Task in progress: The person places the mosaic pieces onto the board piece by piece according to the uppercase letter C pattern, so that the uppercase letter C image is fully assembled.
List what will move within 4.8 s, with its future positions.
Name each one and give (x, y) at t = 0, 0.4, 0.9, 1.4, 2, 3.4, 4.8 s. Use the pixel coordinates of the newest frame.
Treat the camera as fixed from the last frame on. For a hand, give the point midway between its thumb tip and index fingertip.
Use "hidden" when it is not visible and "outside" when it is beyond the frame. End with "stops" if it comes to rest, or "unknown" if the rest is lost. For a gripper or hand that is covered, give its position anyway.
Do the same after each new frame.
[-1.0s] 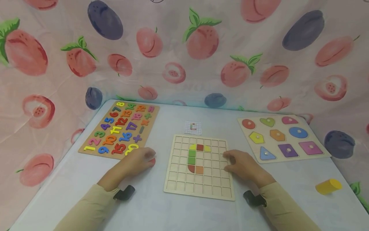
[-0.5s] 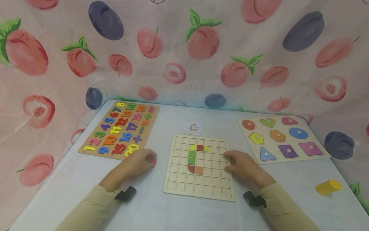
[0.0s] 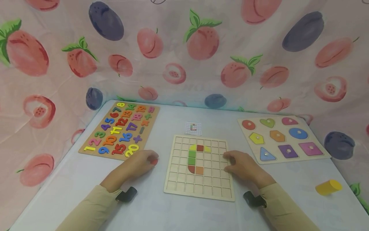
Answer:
red mosaic piece: (154, 160) (160, 160) (170, 162) (179, 165) (184, 165) (201, 165) (205, 168)
left hand: (158, 162) (164, 161) (174, 162) (182, 164) (187, 165) (204, 164) (208, 167)

